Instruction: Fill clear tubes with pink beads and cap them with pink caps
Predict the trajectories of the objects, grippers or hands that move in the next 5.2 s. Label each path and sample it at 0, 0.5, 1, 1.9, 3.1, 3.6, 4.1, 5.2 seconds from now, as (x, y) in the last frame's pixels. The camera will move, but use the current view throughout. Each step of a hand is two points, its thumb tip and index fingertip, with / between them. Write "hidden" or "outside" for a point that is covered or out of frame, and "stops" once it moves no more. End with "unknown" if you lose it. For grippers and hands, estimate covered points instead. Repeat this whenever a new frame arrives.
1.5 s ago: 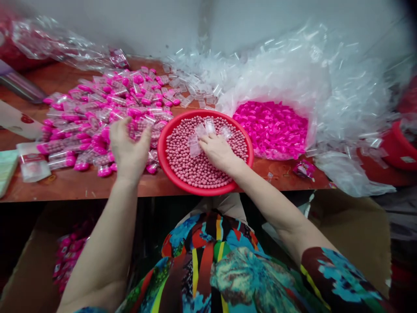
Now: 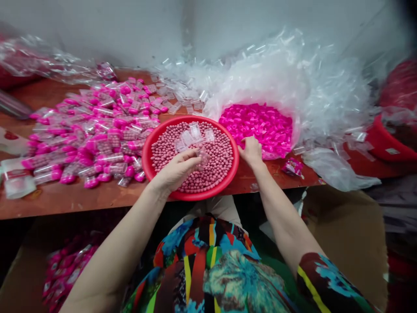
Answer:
clear plastic tube: (201, 159) (194, 167) (194, 169) (195, 164) (196, 168) (198, 169) hidden hidden
pink cap: hidden (212, 150) (211, 151) (196, 154) (199, 158) (200, 159) hidden hidden
pink cap: hidden (202, 147) (197, 148) (183, 153) hidden hidden hidden hidden
clear plastic tube: hidden (177, 149) (177, 149) (177, 149) (177, 149) (177, 149) (184, 152) (194, 161)
left hand: (205, 158)/(206, 155) (191, 154)/(200, 163) (196, 161)/(199, 161) (199, 162)/(201, 162) (197, 162)/(200, 167) (200, 162)/(202, 168) (128, 140)/(122, 129) (196, 164)/(198, 160)
right hand: (239, 145)/(243, 143) (214, 154)/(214, 149) (207, 155)/(212, 150) (201, 157)/(196, 154) (186, 181)/(193, 151) (187, 180)/(192, 155) (186, 160)/(188, 155) (217, 133)/(217, 122)

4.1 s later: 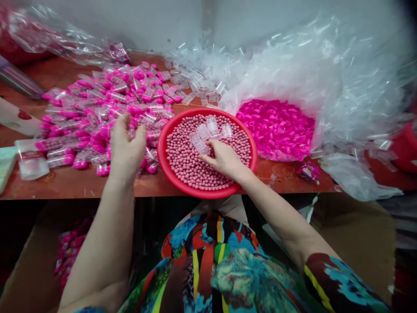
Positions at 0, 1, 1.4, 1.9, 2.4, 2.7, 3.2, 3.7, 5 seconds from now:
clear plastic tube: (201, 146) (214, 157) (237, 148) (232, 152) (227, 155) (225, 158) (215, 161) (214, 160) (213, 166)
pink cap: hidden hidden hidden hidden hidden (265, 142) (232, 148) (220, 149) (222, 151)
left hand: (146, 128)/(138, 116) (214, 159)/(215, 156) (232, 156)/(228, 139) (222, 155)/(222, 154) (233, 157)/(232, 155) (220, 153)/(228, 150) (207, 146)/(223, 154) (208, 153)/(223, 154) (206, 146)/(220, 154)
right hand: (202, 154)/(204, 149) (241, 128)/(242, 117) (238, 151)/(238, 146) (271, 146)/(267, 147) (256, 146)/(262, 146) (264, 139)/(265, 138) (235, 153)/(229, 148) (225, 151)/(220, 145) (225, 155)/(218, 150)

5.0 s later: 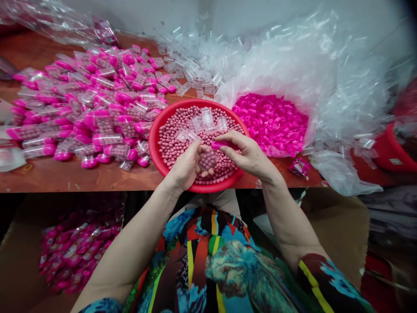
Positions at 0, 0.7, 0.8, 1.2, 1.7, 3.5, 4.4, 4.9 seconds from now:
pink cap: (216, 145) (214, 154) (215, 152) (213, 144) (209, 146) (216, 151) hidden hidden
clear plastic tube: (192, 136) (192, 136) (192, 136) (192, 136) (192, 136) (192, 136) (194, 135) (205, 146)
left hand: (200, 140)/(215, 148) (200, 137)/(216, 148) (201, 136)/(216, 147) (214, 151)/(217, 150) (210, 150)/(214, 152) (215, 152)/(217, 157) (156, 126)/(155, 122) (206, 149)/(209, 148)
right hand: (220, 149)/(213, 143) (219, 154)/(211, 151) (219, 155)/(211, 153) (218, 145)/(211, 142) (216, 152)/(204, 142) (232, 122)/(211, 124) (198, 141)/(194, 141) (227, 151)/(222, 149)

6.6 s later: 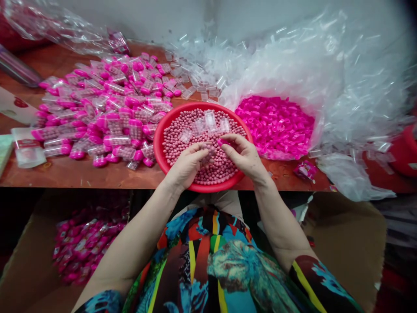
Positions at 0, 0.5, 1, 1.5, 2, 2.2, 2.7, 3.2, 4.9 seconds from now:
pink cap: (220, 142) (219, 153) (217, 143) (208, 142) (212, 142) (210, 144) (208, 143) (217, 155) hidden
left hand: (211, 150)/(212, 146) (215, 156)/(217, 154) (213, 154)/(217, 148) (210, 151)/(214, 147) (211, 150)/(212, 145) (211, 151)/(212, 146) (210, 148)/(212, 151) (219, 155)/(218, 160) (154, 129)/(147, 114)
right hand: (222, 147)/(220, 140) (222, 155)/(215, 152) (220, 146)/(215, 142) (214, 144)/(204, 143) (216, 147)/(209, 138) (215, 151)/(206, 143) (215, 146)/(206, 144) (240, 120)/(208, 120) (184, 141)/(177, 130)

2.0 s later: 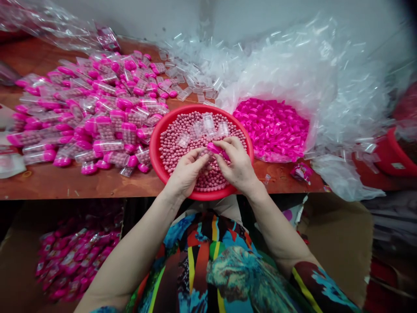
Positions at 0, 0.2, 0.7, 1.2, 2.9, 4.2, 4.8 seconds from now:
clear plastic tube: (208, 157) (208, 159) (207, 161) (211, 169) hidden hidden hidden
pink cap: (212, 148) (211, 150) (208, 150) (218, 162) hidden hidden hidden
clear plastic tube: (184, 140) (184, 140) (184, 140) (184, 140) (186, 138) (205, 149) (217, 157)
left hand: (211, 156)/(212, 150) (211, 157)/(213, 151) (211, 154)/(213, 157) (221, 162)/(220, 167) (150, 135)/(142, 118) (206, 154)/(208, 149) (156, 157)/(158, 148)
right hand: (217, 153)/(209, 144) (215, 157)/(207, 149) (216, 153)/(206, 150) (243, 126)/(208, 125) (182, 146)/(175, 135) (226, 152)/(220, 148) (219, 152)/(223, 149)

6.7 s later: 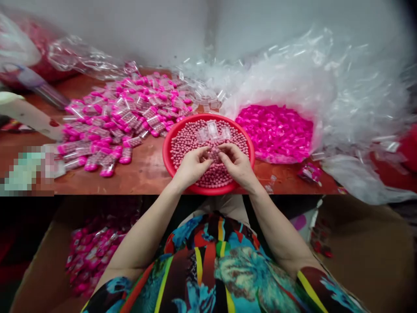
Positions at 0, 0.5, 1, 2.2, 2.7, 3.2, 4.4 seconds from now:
clear plastic tube: (214, 155) (221, 159) (219, 158) (214, 157) (214, 159) (209, 159) (205, 159)
pink cap: hidden hidden hidden (216, 146) (215, 149) (209, 150) (208, 150)
left hand: (213, 160)/(214, 149) (221, 156)/(220, 155) (215, 157)/(216, 153) (214, 154)/(215, 151) (213, 153)/(213, 153) (208, 152)/(208, 154) (210, 154)/(206, 152)
right hand: (219, 153)/(216, 149) (228, 153)/(227, 152) (225, 153)/(222, 151) (218, 147)/(216, 145) (218, 150)/(214, 151) (214, 153)/(206, 151) (207, 165)/(207, 145)

